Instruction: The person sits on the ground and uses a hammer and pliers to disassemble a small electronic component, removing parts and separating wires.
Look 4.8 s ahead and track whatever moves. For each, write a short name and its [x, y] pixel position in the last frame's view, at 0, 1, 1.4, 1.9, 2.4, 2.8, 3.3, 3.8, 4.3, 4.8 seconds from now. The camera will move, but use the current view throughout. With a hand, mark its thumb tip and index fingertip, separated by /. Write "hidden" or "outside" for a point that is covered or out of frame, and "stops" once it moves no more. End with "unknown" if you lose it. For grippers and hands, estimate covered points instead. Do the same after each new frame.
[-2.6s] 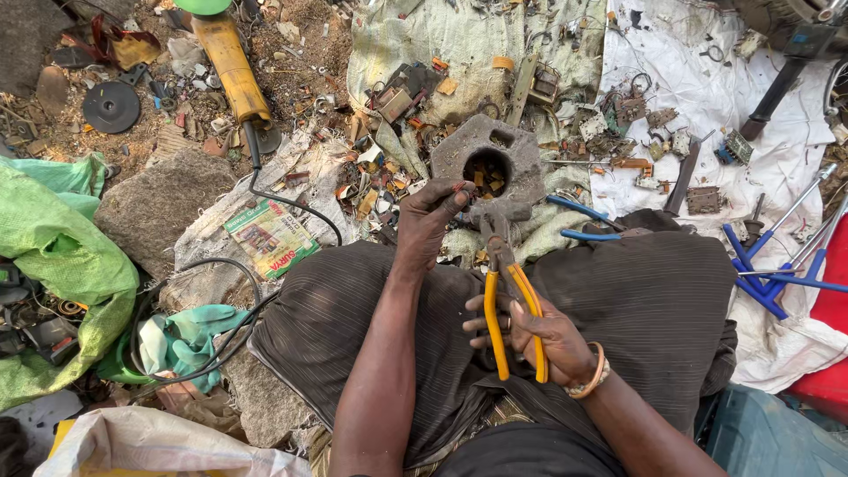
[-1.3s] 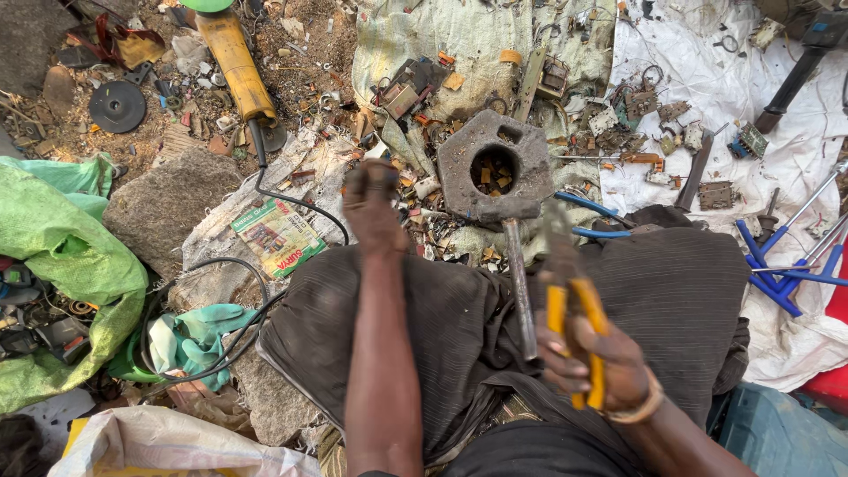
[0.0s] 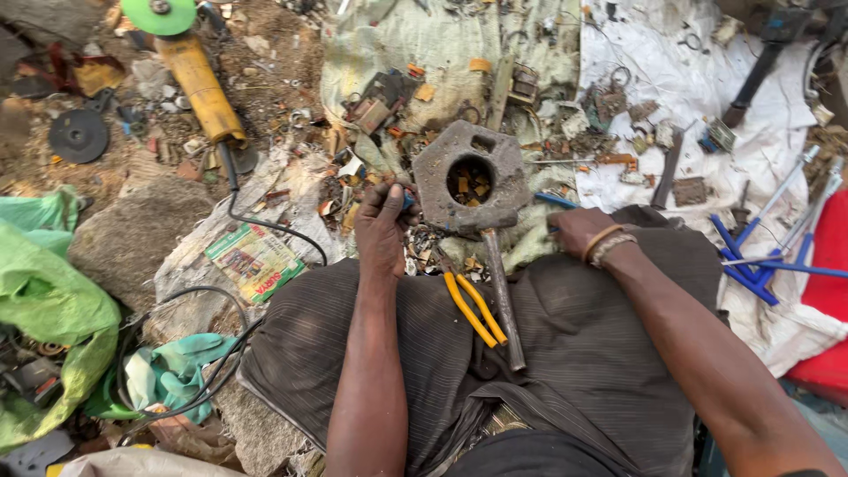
blue-handled cutting pliers: [567, 205] [630, 171] stops
metal hammer: [500, 282] [500, 282] [500, 282] [500, 282] [504, 281] [516, 277] [488, 263] [477, 255] [482, 262] [491, 263]
small blue electronic component: [405, 200] [478, 215] [477, 214] [454, 201] [442, 203] [444, 203] [443, 214] stops
left hand: [398, 189]/[403, 185] [476, 232]/[474, 202] [476, 227]/[472, 204] [460, 213]/[456, 195] [439, 205]/[437, 190] [435, 211]/[436, 199] [433, 218]/[419, 185] [425, 214]/[413, 178] [426, 218]/[420, 188] [431, 216]/[428, 201]
right hand: [557, 231]/[562, 230] [492, 223]/[479, 210] [490, 219]/[480, 209] [481, 230]/[485, 204] [480, 258]/[487, 261] [496, 241]/[495, 238] [467, 249]/[484, 217] [458, 248]/[469, 209] [467, 253]/[478, 214] [473, 256]/[495, 221]

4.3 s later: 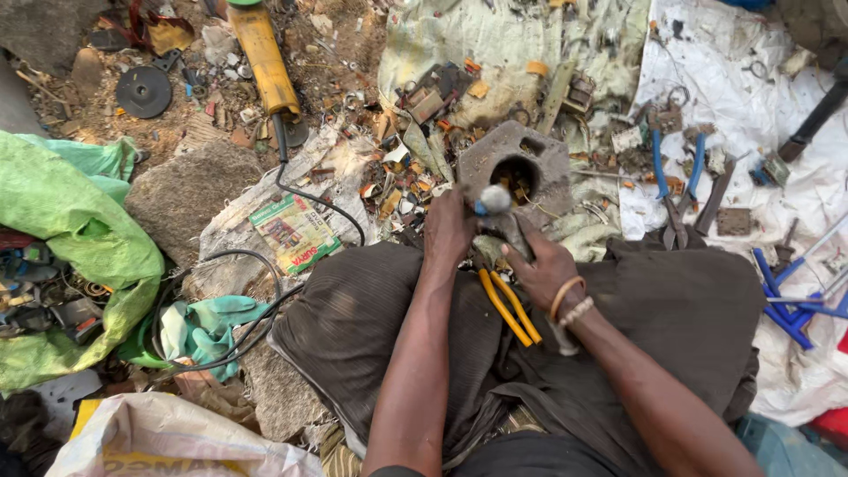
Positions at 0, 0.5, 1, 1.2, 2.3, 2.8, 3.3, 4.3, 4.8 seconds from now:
metal hammer: [525, 257] [535, 259] [533, 248] [527, 252] [521, 260] [517, 247] [515, 246] [555, 300] [555, 300]
small blue electronic component: [480, 208] [484, 205] [485, 202] [483, 205] [481, 206] [478, 197] [477, 196] [526, 236] [541, 236]
left hand: [469, 209]/[467, 179] [474, 207]/[473, 192] [473, 203]/[477, 198] [471, 207]/[474, 203] [461, 205]/[456, 168] [473, 205]/[471, 198] [464, 202]/[467, 200] [511, 227]/[512, 228] [534, 242]/[527, 226]
right hand: [507, 248]/[523, 211] [515, 250]/[540, 220] [517, 248]/[538, 218] [504, 240]/[525, 207] [498, 240]/[521, 207] [502, 238]/[518, 207] [494, 236]/[515, 202] [539, 254]/[556, 226] [540, 246]/[547, 224]

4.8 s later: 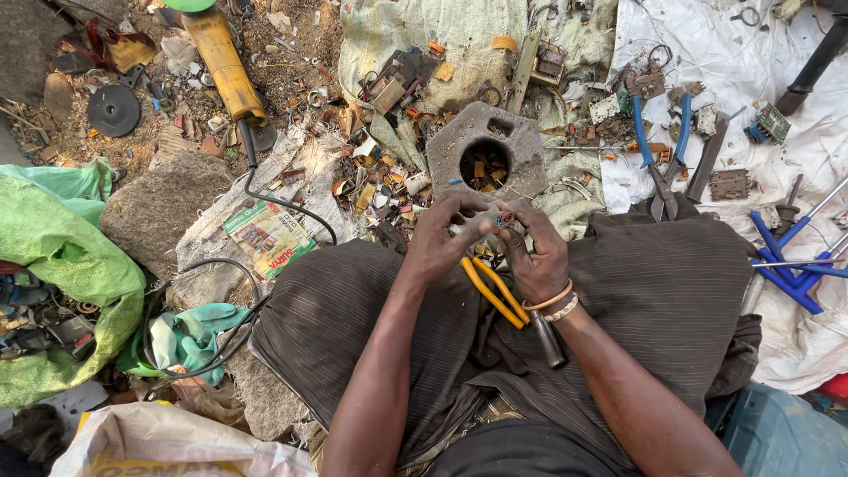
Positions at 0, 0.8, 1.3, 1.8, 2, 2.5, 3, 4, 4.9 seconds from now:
small blue electronic component: [501, 220] [340, 183] [374, 175] [426, 186] [431, 188] [446, 189] [443, 189] [443, 187] [458, 198]
thin copper wire bundle: hidden [441, 234] [461, 200] [460, 217] [461, 224] [474, 242] [467, 239] [466, 244] [473, 247]
left hand: [493, 228]/[487, 210] [332, 174]/[333, 176] [387, 178]/[378, 165] [442, 193]/[431, 177] [437, 189]/[433, 183] [452, 204]/[438, 177] [455, 207]/[444, 173] [453, 205]/[437, 174] [461, 214]/[455, 189]
right hand: [500, 231]/[507, 207] [493, 258]/[492, 241] [489, 227]/[487, 215] [461, 213]/[459, 196] [466, 216]/[465, 204] [480, 211]/[472, 210] [462, 223]/[469, 203] [463, 213]/[468, 198] [487, 190]/[482, 180]

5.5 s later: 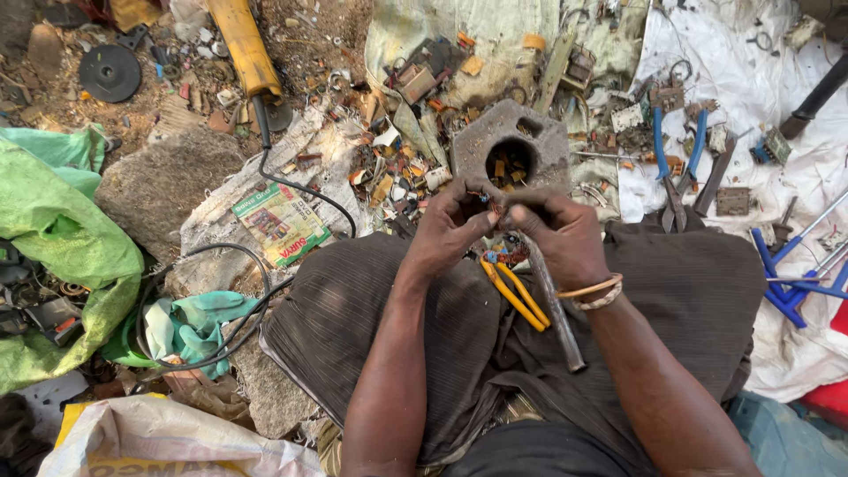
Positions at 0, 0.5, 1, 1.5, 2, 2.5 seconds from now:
small blue electronic component: [485, 200] [480, 199] [490, 194] [492, 190] [493, 188] [501, 175]
thin copper wire bundle: [506, 249] [503, 249] [509, 254] [515, 270] stops
left hand: [498, 220]/[496, 203] [494, 210]/[490, 197] [498, 212]/[497, 210] [503, 209]/[503, 215] [502, 222]/[499, 210] [501, 205]/[488, 174]
right hand: [525, 216]/[521, 200] [517, 240]/[514, 225] [525, 233]/[525, 222] [527, 233]/[528, 219] [530, 229]/[532, 221] [535, 220]/[539, 208]

